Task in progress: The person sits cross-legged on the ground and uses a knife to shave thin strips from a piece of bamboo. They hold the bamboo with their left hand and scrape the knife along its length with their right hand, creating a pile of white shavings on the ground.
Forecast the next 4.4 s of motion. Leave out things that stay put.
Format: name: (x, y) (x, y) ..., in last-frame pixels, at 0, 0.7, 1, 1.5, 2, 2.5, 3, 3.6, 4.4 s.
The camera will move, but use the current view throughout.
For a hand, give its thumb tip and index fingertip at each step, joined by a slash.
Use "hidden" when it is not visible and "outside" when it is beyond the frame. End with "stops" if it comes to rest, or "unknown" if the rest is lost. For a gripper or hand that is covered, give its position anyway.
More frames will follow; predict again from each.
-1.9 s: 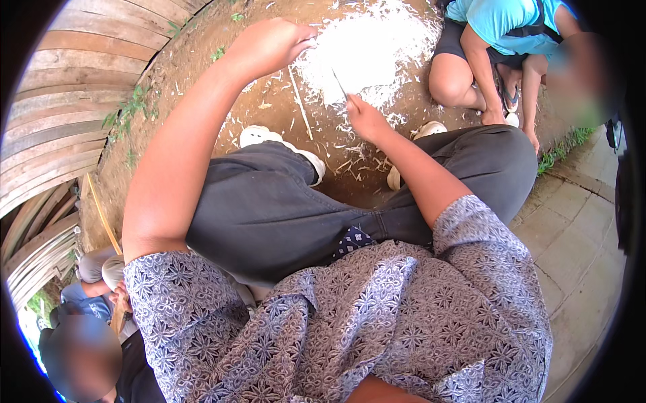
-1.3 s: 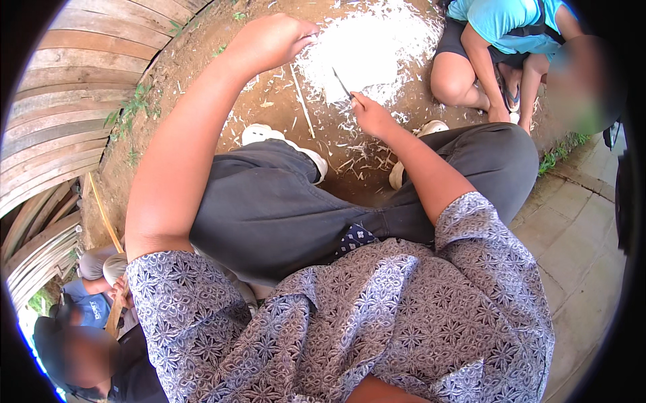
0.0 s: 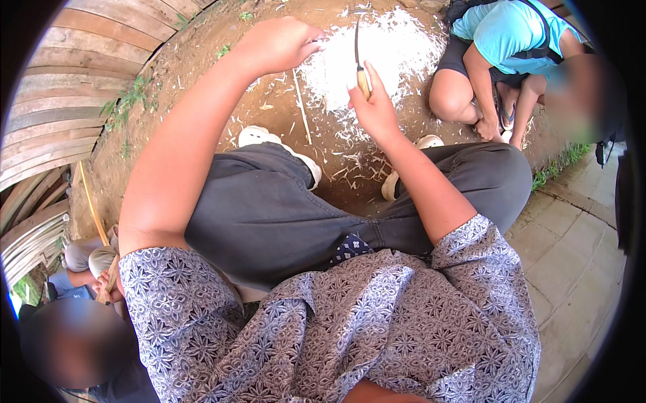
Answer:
curved knife with wooden handle: (358, 61) (354, 98) (358, 59) (354, 87) (359, 65) (361, 60) (352, 73) (363, 57) (360, 66)
right hand: (355, 89)/(365, 71) (357, 106)/(361, 96) (360, 87)/(361, 80) (360, 97)/(362, 89) (361, 89)/(363, 83) (365, 86)/(368, 72) (360, 92)/(363, 83) (360, 87)/(362, 75) (359, 86)/(363, 77)

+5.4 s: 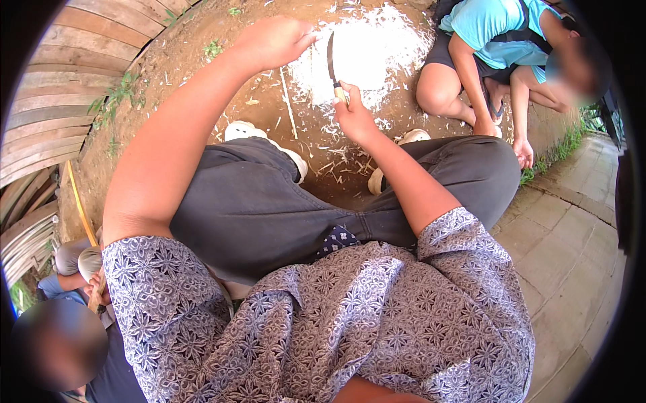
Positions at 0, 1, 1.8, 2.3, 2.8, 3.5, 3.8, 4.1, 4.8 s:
curved knife with wooden handle: (333, 77) (341, 83) (340, 87) (338, 89) (339, 86) (351, 66) (340, 90) (343, 92) (336, 82)
thin pale bamboo strip: (321, 42) (324, 49) (334, 50) (324, 41) (325, 44) (330, 47) (335, 52) (339, 53) (330, 45)
left hand: (312, 38)/(301, 41) (318, 42)/(303, 44) (329, 47)/(320, 51) (322, 43)/(298, 48) (320, 43)/(299, 48) (331, 45)/(310, 51) (334, 46)/(313, 52) (340, 45)/(316, 52) (324, 42)/(303, 50)
right hand: (336, 98)/(342, 84) (346, 96)/(350, 85) (348, 108)/(349, 102) (345, 117)/(353, 96) (346, 113)/(351, 96) (345, 102)/(353, 84) (341, 102)/(348, 86) (345, 112)/(351, 97) (336, 112)/(343, 95)

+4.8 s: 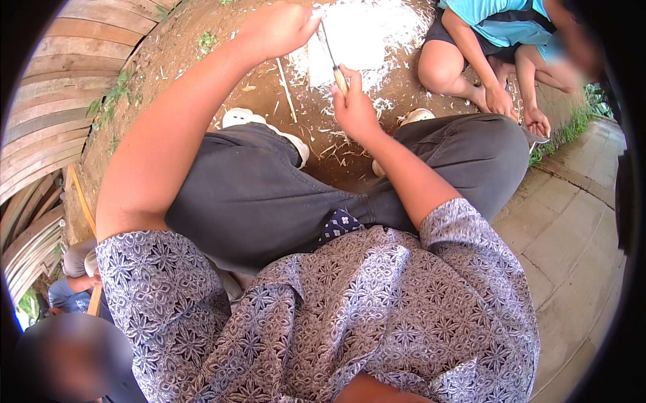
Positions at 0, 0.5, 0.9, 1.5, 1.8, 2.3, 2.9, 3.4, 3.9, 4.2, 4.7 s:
curved knife with wooden handle: (333, 61) (333, 75) (333, 73) (329, 78) (324, 64) (328, 84) (332, 63) (336, 79) (336, 85) (344, 41) (341, 40)
right hand: (335, 92)/(341, 75) (332, 98)/(333, 87) (336, 89)/(337, 83) (336, 92)/(338, 85) (332, 86)/(335, 74) (336, 101)/(339, 85) (336, 85)/(339, 74) (338, 96)/(339, 89) (339, 100)/(341, 96) (345, 69)/(347, 53) (339, 71)/(342, 54)

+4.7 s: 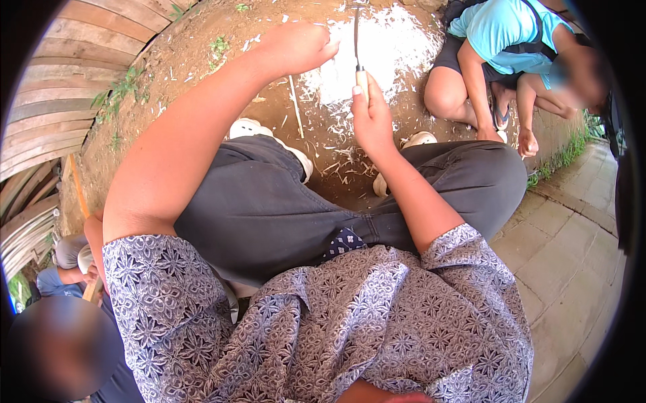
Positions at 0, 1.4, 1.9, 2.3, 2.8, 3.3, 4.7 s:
curved knife with wooden handle: (358, 60) (355, 72) (350, 92) (347, 96) (347, 68) (349, 103) (347, 69)
right hand: (354, 92)/(358, 75) (352, 97)/(355, 89) (349, 106)/(352, 106) (352, 110)/(355, 106) (349, 96)/(351, 91) (353, 119)/(356, 120) (347, 102)/(352, 80)

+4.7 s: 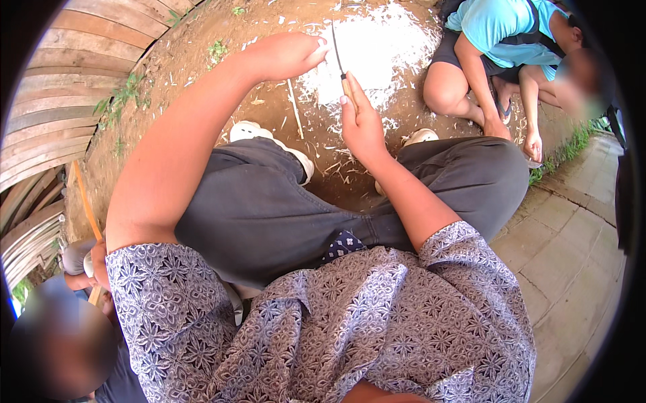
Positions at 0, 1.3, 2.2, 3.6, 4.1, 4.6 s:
curved knife with wooden handle: (341, 70) (342, 90) (351, 66) (342, 100) (344, 72) (344, 97)
left hand: (326, 51)/(311, 57) (320, 38)/(298, 49) (316, 39)/(299, 47) (311, 37)/(292, 45) (320, 42)/(297, 49) (317, 39)/(296, 48)
right hand: (343, 103)/(348, 80) (346, 113)/(347, 93) (345, 101)/(350, 80) (345, 118)/(349, 100) (346, 102)/(352, 81) (348, 115)/(351, 97)

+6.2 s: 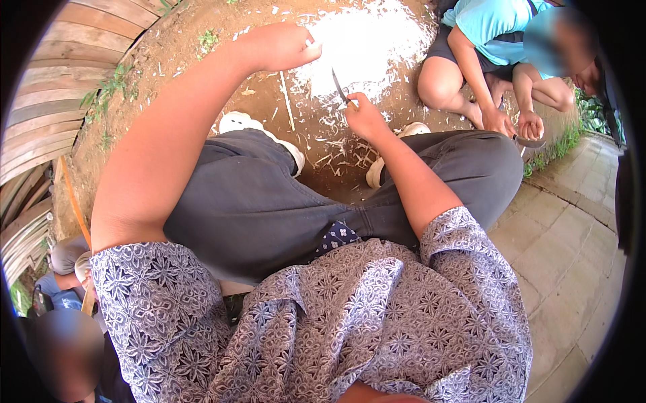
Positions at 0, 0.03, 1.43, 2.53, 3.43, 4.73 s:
curved knife with wooden handle: (342, 94) (343, 91) (335, 84) (338, 69) (326, 58) (323, 56)
thin pale bamboo strip: (318, 48) (317, 48) (323, 43) (323, 38) (324, 46) (319, 34)
left hand: (322, 47)/(302, 53) (319, 47)/(300, 54) (312, 33)/(290, 37) (313, 27)/(297, 24) (322, 38)/(307, 30) (314, 28)/(297, 26)
right hand: (347, 107)/(350, 99) (347, 106)/(349, 97) (336, 91)/(335, 73) (342, 73)/(340, 60) (326, 65)/(326, 56) (321, 67)/(326, 56)

